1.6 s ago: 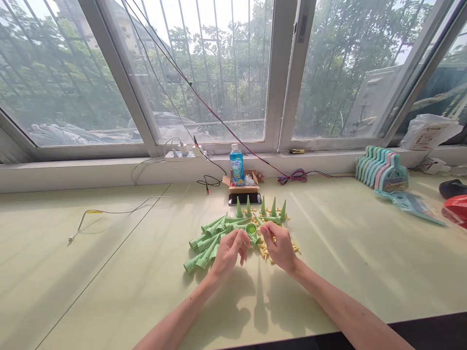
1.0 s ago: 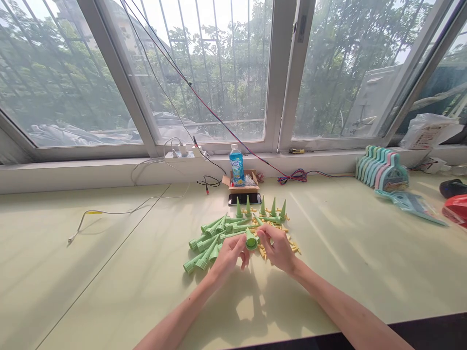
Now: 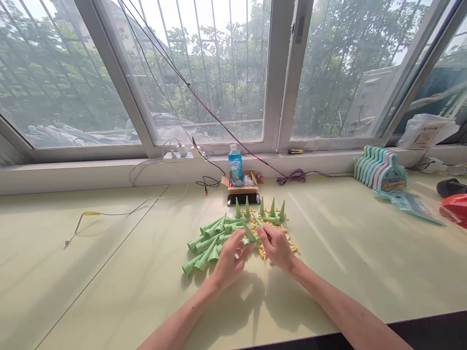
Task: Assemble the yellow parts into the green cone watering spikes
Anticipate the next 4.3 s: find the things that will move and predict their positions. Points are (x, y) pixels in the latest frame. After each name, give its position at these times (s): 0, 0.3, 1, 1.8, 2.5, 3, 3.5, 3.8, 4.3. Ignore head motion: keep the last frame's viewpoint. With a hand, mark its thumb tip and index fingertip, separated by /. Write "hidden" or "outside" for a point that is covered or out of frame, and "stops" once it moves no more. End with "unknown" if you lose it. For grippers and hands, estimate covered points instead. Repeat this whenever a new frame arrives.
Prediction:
green cone watering spike: (250, 235) (248, 235) (248, 237) (248, 245) (248, 241) (245, 236) (246, 241) (246, 233) (246, 235)
left hand: (252, 244)/(256, 232) (250, 242)/(253, 228) (248, 238)/(251, 230) (247, 233)/(248, 231) (248, 239)/(246, 232) (236, 227)/(244, 254) (243, 232)/(249, 253) (251, 239)/(247, 249) (251, 241)/(252, 235)
right hand: (258, 228)/(268, 242) (257, 230)/(264, 243) (254, 229)/(262, 242) (256, 235)/(259, 243) (257, 235)/(265, 244) (257, 235)/(257, 243) (256, 234)/(254, 241) (257, 234)/(260, 243) (257, 232)/(261, 243)

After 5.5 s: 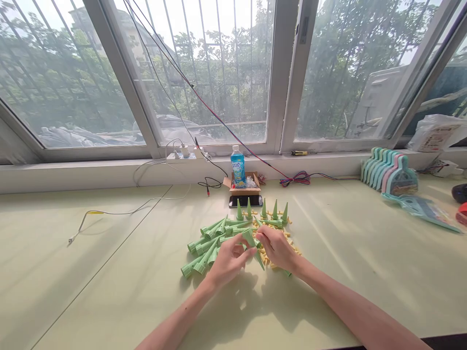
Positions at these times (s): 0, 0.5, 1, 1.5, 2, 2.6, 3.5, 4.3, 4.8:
green cone watering spike: (252, 243) (248, 238) (248, 242) (248, 243) (246, 235) (248, 238) (251, 239) (252, 247) (252, 244)
left hand: (257, 250)/(250, 252) (255, 248)/(248, 248) (241, 230)/(252, 256) (246, 234)/(255, 254) (254, 244)/(251, 250) (254, 247)/(256, 245) (250, 241)/(252, 237) (250, 238)/(246, 250) (255, 247)/(249, 242)

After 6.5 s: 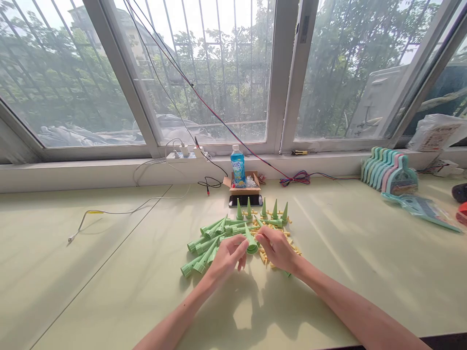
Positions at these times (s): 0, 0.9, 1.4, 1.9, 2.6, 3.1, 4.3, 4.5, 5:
left hand: (251, 241)/(249, 251) (248, 237)/(244, 236) (246, 235)/(244, 230) (248, 236)/(249, 234) (254, 247)/(248, 232) (242, 232)/(247, 253) (252, 242)/(258, 246) (255, 247)/(256, 242) (253, 243)/(256, 237)
right hand: (259, 235)/(265, 246) (260, 231)/(264, 243) (258, 235)/(257, 242) (257, 236)/(257, 244) (257, 235)/(267, 247) (260, 232)/(262, 242) (259, 235)/(265, 248) stops

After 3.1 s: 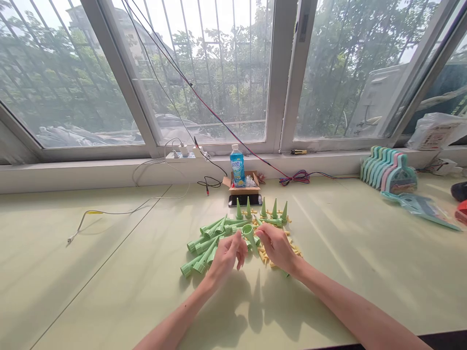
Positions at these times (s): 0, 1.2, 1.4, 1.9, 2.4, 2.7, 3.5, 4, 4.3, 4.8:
green cone watering spike: (248, 233) (249, 240) (248, 236) (249, 235) (250, 237) (252, 246) (250, 243) (248, 234) (248, 240) (248, 244)
left hand: (242, 232)/(247, 252) (251, 242)/(257, 246) (255, 247)/(256, 242) (252, 242)/(255, 237) (245, 233)/(247, 251) (249, 235)/(250, 254) (256, 249)/(250, 243) (253, 243)/(246, 250) (241, 231)/(254, 258) (246, 233)/(253, 256)

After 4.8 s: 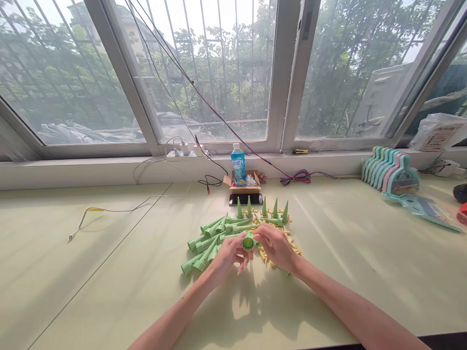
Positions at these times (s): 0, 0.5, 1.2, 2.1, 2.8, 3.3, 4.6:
left hand: (246, 232)/(253, 255) (252, 241)/(249, 252) (256, 248)/(253, 245) (248, 233)/(250, 234) (254, 246)/(250, 234) (239, 229)/(246, 250) (257, 248)/(250, 251)
right hand: (258, 234)/(257, 243) (257, 234)/(265, 246) (257, 233)/(267, 246) (258, 235)/(254, 241) (257, 234)/(267, 246) (259, 234)/(258, 243) (257, 233)/(267, 247)

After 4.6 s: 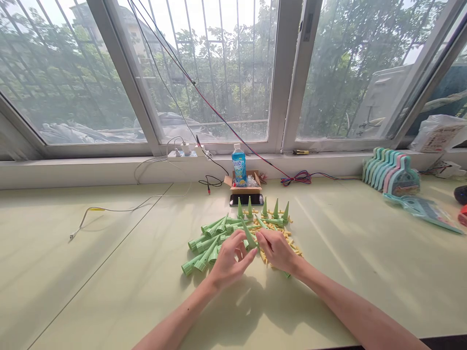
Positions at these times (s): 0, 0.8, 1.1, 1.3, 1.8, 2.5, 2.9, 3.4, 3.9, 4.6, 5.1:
green cone watering spike: (250, 237) (251, 241) (252, 243) (254, 249) (251, 242) (247, 241) (250, 243) (253, 242) (251, 238) (249, 240) (253, 246)
left hand: (258, 249)/(251, 251) (249, 233)/(252, 236) (251, 236)/(252, 238) (254, 241)/(252, 237) (251, 241)/(247, 230) (245, 230)/(249, 234) (247, 235)/(249, 234) (252, 242)/(249, 232) (254, 246)/(249, 228) (246, 230)/(250, 237) (252, 237)/(249, 234)
right hand: (258, 234)/(267, 248) (257, 235)/(256, 243) (257, 235)/(259, 246) (256, 235)/(264, 247) (256, 233)/(267, 246) (257, 235)/(256, 244) (258, 235)/(262, 247) (258, 233)/(267, 246) (258, 230)/(268, 244) (257, 233)/(258, 245) (256, 234)/(261, 245)

